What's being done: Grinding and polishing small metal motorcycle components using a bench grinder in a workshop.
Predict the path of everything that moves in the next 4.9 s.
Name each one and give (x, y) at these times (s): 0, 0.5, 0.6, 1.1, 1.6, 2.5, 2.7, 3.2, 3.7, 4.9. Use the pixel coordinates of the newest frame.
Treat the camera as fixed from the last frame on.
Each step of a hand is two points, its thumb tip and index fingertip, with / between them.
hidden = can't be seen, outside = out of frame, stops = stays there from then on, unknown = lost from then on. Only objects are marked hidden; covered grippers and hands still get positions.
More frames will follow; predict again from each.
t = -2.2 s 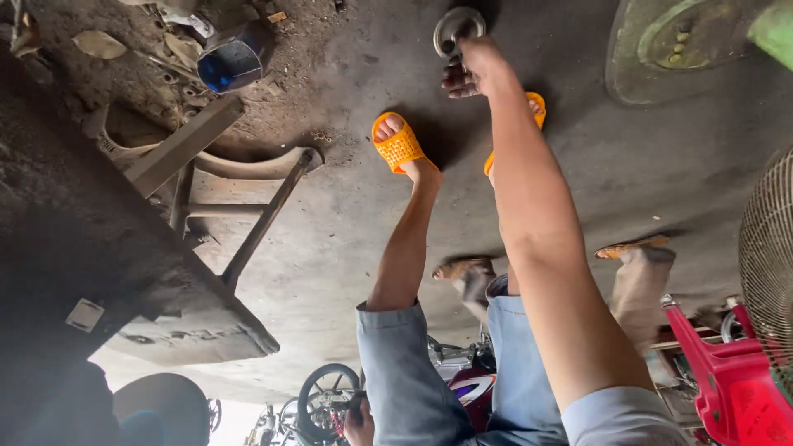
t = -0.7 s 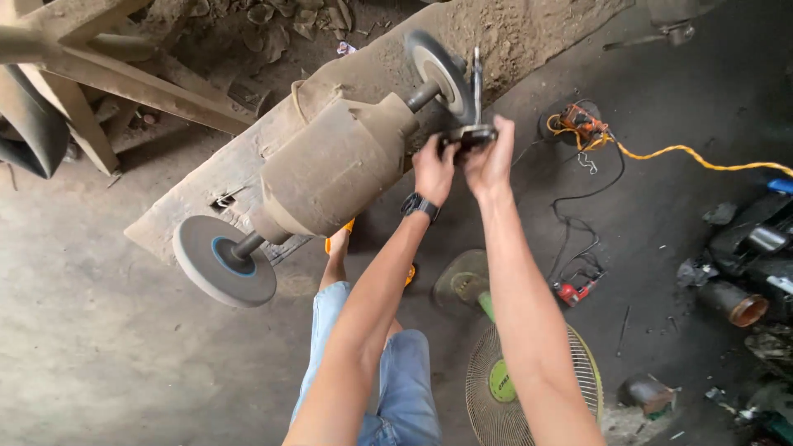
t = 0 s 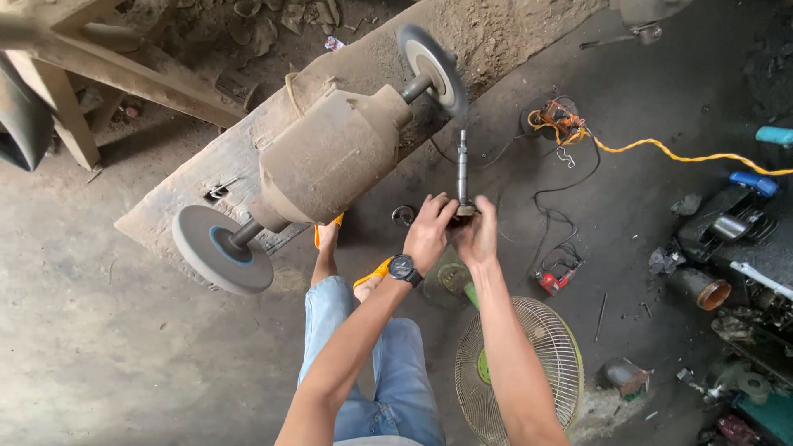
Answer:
steel crankshaft half with pin hole: (462, 196) (466, 155) (466, 169) (473, 183) (471, 169) (474, 158) (478, 178) (469, 152) (469, 183) (473, 207)
left hand: (445, 214)/(456, 198) (443, 164)/(445, 152) (446, 181)/(450, 168) (449, 200)/(455, 181) (453, 183)/(459, 170) (448, 164)/(454, 155) (448, 190)/(462, 181) (456, 167)/(446, 151) (447, 195)/(453, 185) (461, 225)/(469, 213)
right hand: (485, 197)/(460, 199) (483, 146)/(467, 152) (482, 164)/(464, 165) (490, 177)/(470, 180) (484, 165)/(471, 165) (488, 151)/(476, 150) (491, 177)/(475, 173) (488, 143)/(474, 149) (485, 186)/(467, 182) (497, 208)/(475, 207)

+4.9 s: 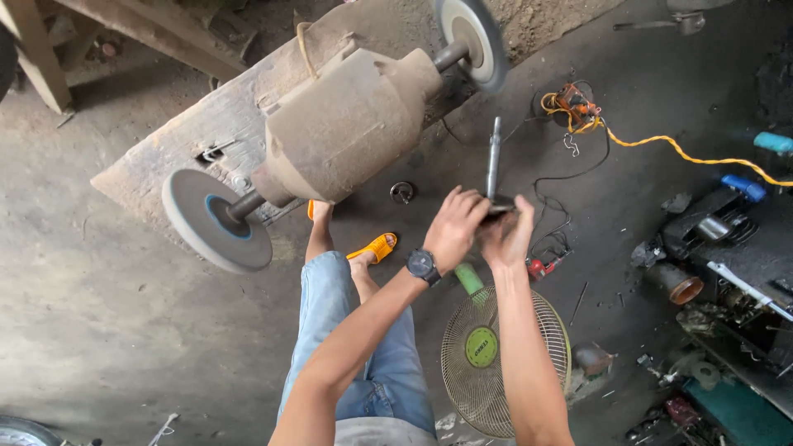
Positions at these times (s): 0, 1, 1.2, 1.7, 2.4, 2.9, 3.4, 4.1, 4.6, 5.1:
steel crankshaft half with pin hole: (492, 192) (489, 190) (488, 183) (494, 155) (496, 123) (491, 186) (510, 224) (519, 97) (518, 91) (527, 92)
left hand: (478, 211)/(488, 198) (462, 206)/(475, 194) (468, 199)/(476, 179) (472, 165)/(479, 149) (471, 140)/(467, 125) (462, 201)/(471, 185) (490, 236)/(482, 231) (483, 108)/(477, 109) (483, 103)/(480, 104) (481, 110)/(476, 106)
right hand: (517, 195)/(491, 191) (508, 195)/(483, 187) (507, 182)/(484, 178) (511, 155)/(496, 149) (516, 109)/(493, 108) (511, 188)/(488, 178) (499, 252)/(514, 234) (518, 117)/(521, 110) (520, 110)/(524, 106) (520, 105)/(526, 106)

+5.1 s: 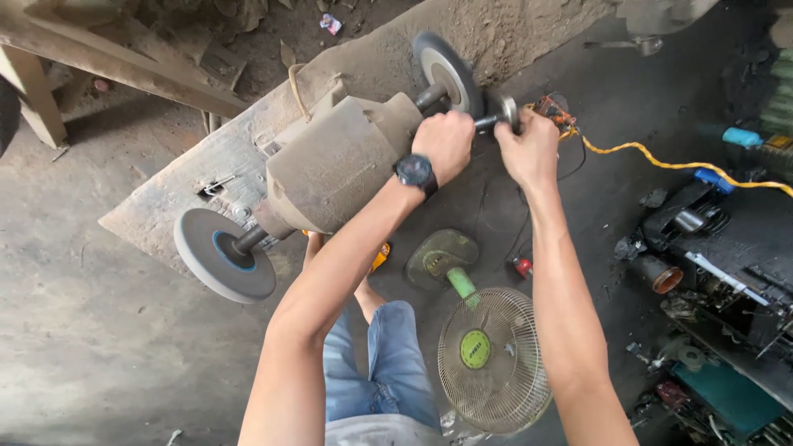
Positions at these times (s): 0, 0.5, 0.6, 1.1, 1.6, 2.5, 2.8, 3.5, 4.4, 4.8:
steel crankshaft half with pin hole: (502, 118) (496, 117) (493, 122) (499, 119) (482, 134) (481, 136) (446, 138) (450, 143) (486, 141) (450, 145)
left hand: (461, 134)/(456, 130) (469, 136)/(457, 130) (461, 141)/(457, 137) (460, 132)/(457, 131) (462, 156)/(458, 160) (467, 135)/(460, 134) (437, 153)/(433, 152) (440, 157)/(441, 153) (471, 143)/(462, 137) (443, 158)/(443, 152)
right hand: (496, 130)/(501, 130) (485, 141)/(491, 128) (495, 142)/(499, 138) (500, 128)/(503, 129) (488, 143)/(492, 143) (475, 139)/(476, 143) (436, 153)/(441, 161) (445, 163)/(448, 175) (476, 148)/(482, 153) (446, 170)/(453, 170)

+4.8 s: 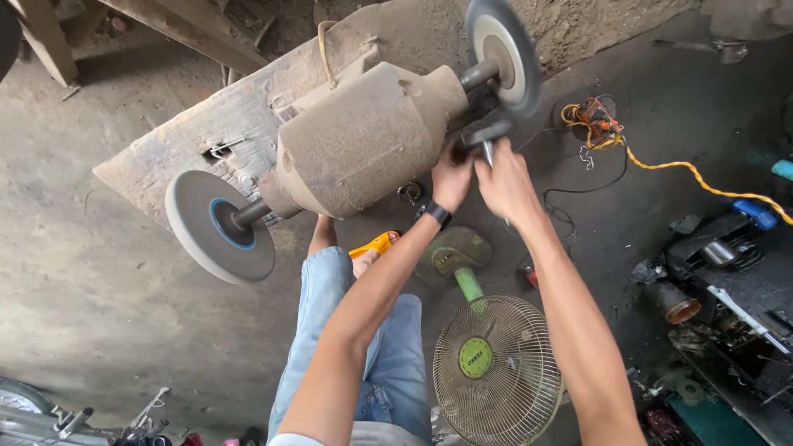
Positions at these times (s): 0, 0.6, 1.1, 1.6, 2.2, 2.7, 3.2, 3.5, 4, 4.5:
steel crankshaft half with pin hole: (484, 136) (536, 151) (508, 135) (493, 151) (491, 134) (526, 170) (514, 133) (526, 154) (501, 131) (515, 127)
left hand: (474, 150)/(474, 144) (506, 150)/(509, 151) (483, 147)/(490, 146) (468, 155)/(473, 156) (483, 119)/(489, 116) (516, 172)/(519, 158) (511, 131)/(509, 129) (515, 173)/(502, 138) (513, 155)/(495, 135) (526, 148)/(511, 120)
right hand: (476, 164)/(484, 166) (510, 158)/(538, 137) (488, 151)/(507, 132) (488, 167)/(493, 155) (491, 160)/(508, 146) (530, 175)/(525, 158) (536, 140)/(511, 134) (539, 154)/(515, 150) (505, 136)/(515, 125) (527, 120)/(528, 113)

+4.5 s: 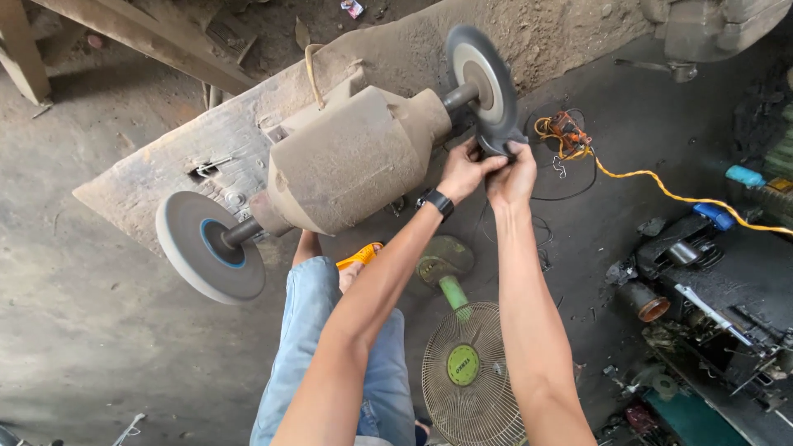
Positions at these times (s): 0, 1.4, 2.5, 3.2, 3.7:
steel crankshaft half with pin hole: (498, 141) (486, 250) (388, 209) stops
steel crankshaft half with round web: (396, 206) (396, 206) (375, 214) (443, 303) (450, 247)
left hand: (509, 161)/(493, 134) (428, 251)/(427, 238) (367, 199)/(358, 200) (444, 276)/(428, 273) (445, 264)/(430, 228)
right hand: (509, 136)/(510, 129) (473, 258)/(464, 263) (383, 220)/(377, 223) (441, 299)/(438, 290) (471, 233)/(449, 240)

